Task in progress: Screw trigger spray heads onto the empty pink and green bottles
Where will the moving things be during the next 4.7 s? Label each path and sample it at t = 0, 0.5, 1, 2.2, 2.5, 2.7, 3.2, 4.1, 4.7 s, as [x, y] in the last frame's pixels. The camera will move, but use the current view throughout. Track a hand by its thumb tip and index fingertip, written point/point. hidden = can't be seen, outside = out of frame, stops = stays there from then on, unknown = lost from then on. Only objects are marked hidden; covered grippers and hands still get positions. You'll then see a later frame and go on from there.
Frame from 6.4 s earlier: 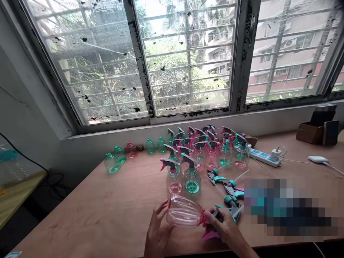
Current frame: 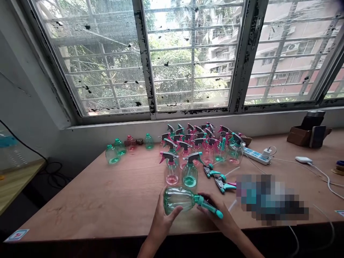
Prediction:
green ribbed bottle: [179, 200] [183, 200] [185, 198] [185, 200] [187, 201] [187, 201] [186, 202] stops
teal and grey trigger spray head: [210, 207] [214, 201] [215, 199] [216, 199] [219, 198] [219, 197] [217, 199] stops
left hand: [180, 205]/[168, 186] [183, 211]/[170, 184] [181, 208]/[172, 185] [184, 212]/[170, 184] [185, 214]/[175, 184] [184, 215]/[173, 185] [185, 217]/[173, 185] [186, 219]/[173, 187] [186, 219]/[172, 187]
right hand: [201, 207]/[197, 195] [202, 205]/[200, 202] [203, 200]/[203, 206] [205, 200]/[204, 202] stops

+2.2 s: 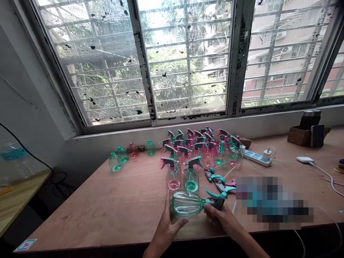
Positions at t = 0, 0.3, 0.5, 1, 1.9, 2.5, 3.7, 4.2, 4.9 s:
left hand: [186, 216]/[172, 188] [186, 217]/[177, 189] [186, 219]/[175, 189] [187, 220]/[174, 189] [188, 222]/[175, 191] [189, 223]/[174, 191] [185, 222]/[175, 192] stops

